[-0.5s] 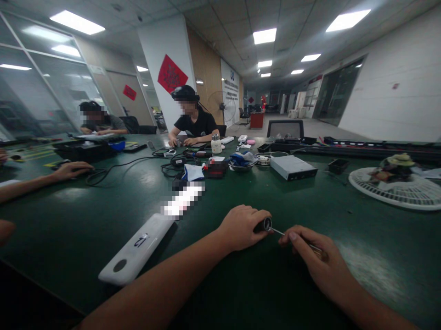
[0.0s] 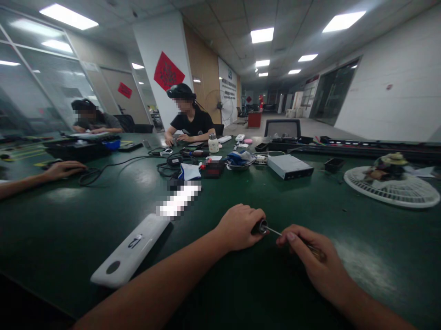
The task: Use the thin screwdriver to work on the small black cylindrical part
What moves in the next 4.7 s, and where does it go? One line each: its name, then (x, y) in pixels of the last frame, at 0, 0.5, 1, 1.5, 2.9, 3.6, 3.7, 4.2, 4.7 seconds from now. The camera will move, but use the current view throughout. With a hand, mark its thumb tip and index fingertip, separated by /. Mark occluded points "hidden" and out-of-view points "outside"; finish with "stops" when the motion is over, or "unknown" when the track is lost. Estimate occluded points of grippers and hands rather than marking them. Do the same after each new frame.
thin screwdriver with amber handle: (295, 242) (292, 243) (292, 228) (291, 228) (293, 227) (294, 229) (299, 237) (294, 240) (294, 245)
black cylindrical part with silver rim: (260, 226) (259, 227) (260, 226) (264, 233) (266, 239) (260, 231) (258, 231) stops
left hand: (264, 233)/(262, 223) (263, 234)/(263, 225) (268, 235)/(265, 224) (274, 250)/(269, 228) (276, 259)/(273, 236) (267, 242)/(265, 227) (265, 238)/(262, 225) (264, 236)/(259, 225) (266, 237)/(258, 226)
right hand: (286, 233)/(280, 245) (281, 236)/(279, 250) (292, 231)/(283, 233) (277, 242)/(277, 240) (279, 237)/(280, 236) (292, 226)/(280, 224) (300, 228)/(285, 233) (288, 234)/(278, 244) (287, 237)/(277, 246)

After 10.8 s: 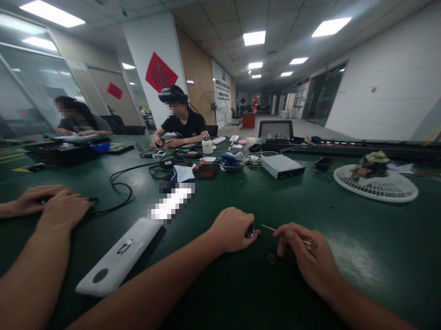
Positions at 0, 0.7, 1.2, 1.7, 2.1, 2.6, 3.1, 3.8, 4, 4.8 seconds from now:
thin screwdriver with amber handle: (288, 236) (284, 227) (280, 232) (279, 226) (293, 227) (291, 229) (291, 224) (291, 222) (294, 222) (294, 228)
black cylindrical part with silver rim: (249, 230) (249, 219) (250, 221) (249, 221) (250, 221) (250, 222) (250, 221) (255, 223) (260, 227) (252, 221)
small dark round insert: (271, 258) (272, 235) (263, 225) (275, 232) (285, 239) (272, 237) (271, 226) (268, 227) (268, 227) hidden
left hand: (259, 233)/(249, 228) (248, 227)/(250, 216) (250, 228)/(251, 217) (250, 227)/(250, 216) (249, 230)/(250, 216) (250, 230)/(251, 218) (250, 228)/(252, 217) (257, 230)/(262, 217) (262, 236)/(266, 223) (252, 227)/(254, 217)
right hand: (280, 229)/(274, 242) (277, 240)/(271, 234) (280, 239)/(272, 238) (280, 238)/(274, 231) (280, 241)/(285, 232) (281, 239)/(284, 234) (277, 230)/(287, 229) (274, 231)/(286, 229) (274, 229)/(288, 227) (299, 219)/(281, 229)

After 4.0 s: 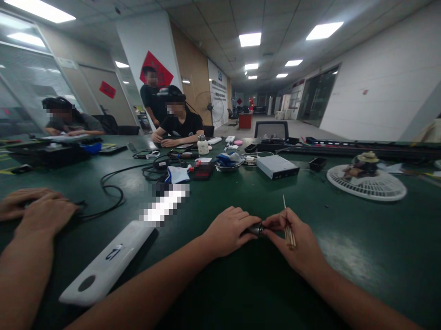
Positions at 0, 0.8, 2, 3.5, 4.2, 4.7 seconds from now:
thin screwdriver with amber handle: (287, 223) (287, 229) (285, 234) (284, 238) (285, 239) (283, 224)
black cylindrical part with silver rim: (254, 229) (247, 223) (251, 226) (251, 226) (253, 227) (247, 218)
left hand: (257, 237)/(260, 225) (246, 229)/(248, 218) (252, 231)/(256, 221) (250, 231)/(258, 219) (251, 230)/(260, 222) (245, 221)/(253, 211)
right hand: (268, 230)/(282, 229) (292, 221)/(275, 230) (276, 225)/(272, 236) (274, 230)/(269, 241) (274, 230)/(271, 244) (274, 226)/(268, 225)

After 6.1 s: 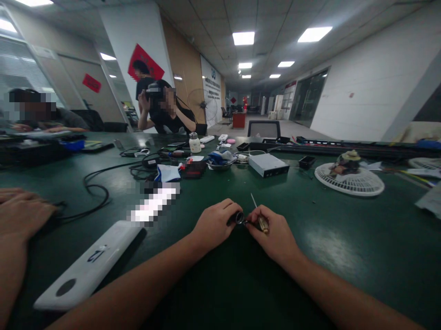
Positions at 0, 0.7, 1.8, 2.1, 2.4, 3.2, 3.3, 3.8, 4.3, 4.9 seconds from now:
thin screwdriver with amber handle: (259, 214) (261, 213) (264, 239) stops
black cylindrical part with silver rim: (238, 217) (241, 226) (235, 228) stops
left hand: (234, 221)/(242, 215) (242, 230)/(247, 222) (235, 229)/(236, 220) stops
right hand: (250, 226)/(253, 225) (250, 223)/(252, 222) (256, 235)/(249, 238) (259, 229)/(254, 238) (256, 233)/(250, 242) (256, 230)/(250, 238) (255, 233)/(248, 239) (256, 232)/(250, 240) (258, 230)/(252, 239) (258, 229)/(254, 242)

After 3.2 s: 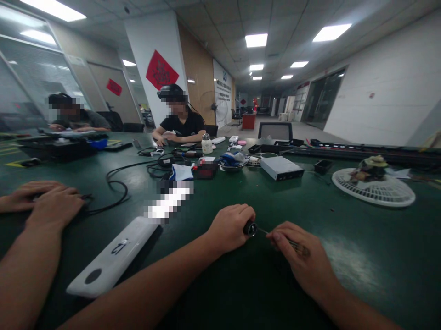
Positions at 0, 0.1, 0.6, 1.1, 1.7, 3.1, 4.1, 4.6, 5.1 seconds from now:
thin screwdriver with amber handle: (284, 240) (283, 242) (282, 242) (284, 239) (283, 242) (286, 234) (289, 228) (301, 244) (325, 275)
black cylindrical part with silver rim: (249, 228) (249, 227) (249, 229) (251, 228) (250, 228) (249, 221) (263, 240) (250, 224) (250, 222)
left hand: (249, 229)/(251, 223) (249, 228)/(252, 223) (249, 228)/(252, 223) (250, 228)/(252, 223) (249, 228)/(250, 224) (244, 225)/(252, 221) (265, 246)/(273, 238) (253, 226)/(254, 219) (251, 226)/(254, 216)
right hand: (274, 235)/(267, 242) (272, 237)/(265, 243) (273, 237)/(266, 244) (275, 235)/(269, 243) (276, 233)/(271, 246) (277, 249)/(276, 243) (270, 239)/(278, 237) unknown

